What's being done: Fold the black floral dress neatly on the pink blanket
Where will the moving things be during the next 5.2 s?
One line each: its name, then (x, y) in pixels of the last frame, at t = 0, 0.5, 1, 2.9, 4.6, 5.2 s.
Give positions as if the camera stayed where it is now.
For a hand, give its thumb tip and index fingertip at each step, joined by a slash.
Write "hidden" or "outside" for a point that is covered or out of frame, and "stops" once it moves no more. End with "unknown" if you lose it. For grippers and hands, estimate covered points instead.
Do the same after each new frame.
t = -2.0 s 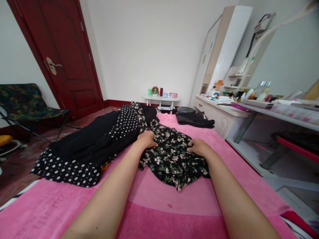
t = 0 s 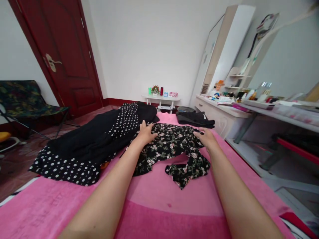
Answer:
black floral dress: (173, 143) (178, 144) (174, 139) hidden (169, 135) (162, 138)
left hand: (157, 135)/(153, 126) (168, 150)/(169, 140) (159, 133)/(161, 133) (165, 117)/(162, 116) (122, 112)/(126, 114) (125, 111)/(128, 113)
right hand: (194, 131)/(197, 128) (193, 139)/(196, 136) (186, 139)/(188, 136) unknown

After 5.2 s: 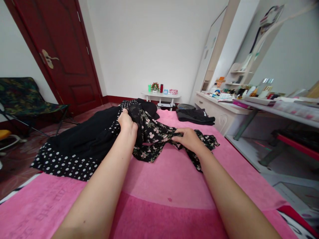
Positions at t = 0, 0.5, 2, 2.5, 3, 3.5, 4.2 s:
black floral dress: (162, 135) (172, 128) (176, 146) (174, 147) (169, 155) (174, 139) (174, 131)
right hand: (173, 139)/(173, 138) (205, 115)/(203, 117) (194, 143)/(195, 136) (178, 129)/(172, 125) (196, 147)/(184, 143) (197, 131)/(194, 131) (202, 118)/(202, 121)

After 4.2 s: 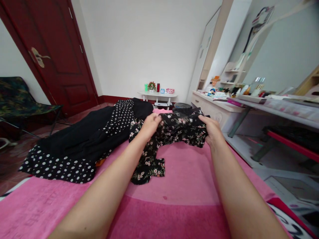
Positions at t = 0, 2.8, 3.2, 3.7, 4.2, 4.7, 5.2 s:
black floral dress: (169, 130) (177, 150) (176, 141) (178, 146) (178, 144) (179, 149) (181, 146)
left hand: (161, 119)/(161, 123) (164, 121)/(166, 121) (153, 110)/(156, 107) (165, 163)/(167, 161) (145, 155)/(144, 158) (165, 165)/(175, 164) (174, 170)/(182, 165)

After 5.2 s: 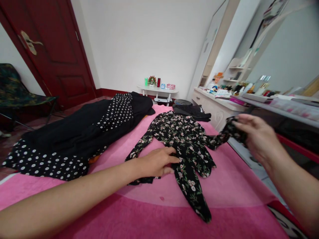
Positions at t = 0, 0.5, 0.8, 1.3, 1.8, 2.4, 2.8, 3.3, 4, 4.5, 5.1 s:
black floral dress: (181, 145) (179, 146) (181, 145) (179, 154) (179, 152) (182, 156) (183, 154) (181, 145) (177, 153) (175, 170) (174, 161)
left hand: (173, 170)/(181, 165) (162, 153)/(167, 154) (143, 128)/(141, 129) (133, 178)/(139, 155) (99, 136)/(115, 133) (138, 185)/(152, 176) (137, 164)/(151, 164) (137, 141)/(140, 142) (115, 157)/(131, 159) (106, 183)/(115, 192) (159, 129)/(159, 125)
right hand: (238, 125)/(237, 121) (209, 167)/(204, 163) (252, 152)/(246, 148) (222, 200)/(212, 192) (186, 194)/(172, 187) (253, 182)/(240, 168) (235, 182)/(232, 180) (249, 163)/(250, 156) unknown

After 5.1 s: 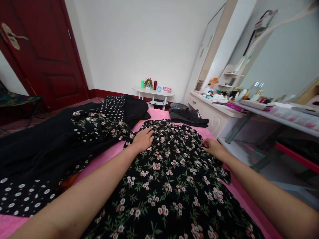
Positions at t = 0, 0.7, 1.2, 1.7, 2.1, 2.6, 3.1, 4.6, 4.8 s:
black floral dress: (170, 173) (165, 168) (171, 166) (169, 161) (169, 163) (170, 170) (171, 166) (171, 170) (176, 169)
left hand: (154, 136)/(154, 131) (155, 134)/(154, 130) (156, 123)/(153, 122) (158, 120)/(154, 113) (160, 125)/(156, 119) (163, 132)/(159, 126) (154, 139)/(150, 132) (164, 145)/(160, 136) (165, 143)/(161, 138)
right hand: (202, 147)/(202, 145) (188, 130)/(197, 125) (190, 131)/(190, 131) (184, 124)/(189, 117) (179, 128)/(184, 122) (178, 135)/(181, 130) (191, 143)/(193, 139) (182, 143)/(185, 141) (185, 133)/(185, 135)

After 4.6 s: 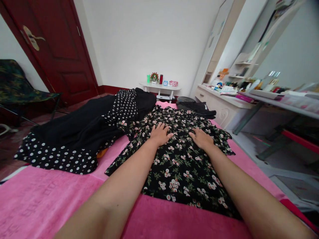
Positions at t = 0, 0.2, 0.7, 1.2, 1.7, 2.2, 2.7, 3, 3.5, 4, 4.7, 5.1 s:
black floral dress: (179, 154) (184, 154) (183, 151) (181, 150) (179, 151) (174, 152) (178, 153) (177, 154) (179, 155) (177, 149) (193, 150) (187, 149)
left hand: (173, 132)/(170, 125) (174, 130)/(170, 126) (176, 130)/(170, 124) (175, 130)/(169, 124) (172, 132)/(168, 125) (136, 130)/(138, 127) unknown
right hand: (190, 132)/(192, 130) (192, 123)/(192, 125) (195, 118)/(196, 119) (182, 121)/(184, 116) (173, 135)/(174, 129) (174, 134)/(171, 134) (170, 136)/(166, 136) (172, 137)/(169, 136) (169, 133)/(168, 130) (172, 123)/(174, 121) (186, 121)/(185, 120) (192, 123)/(190, 122)

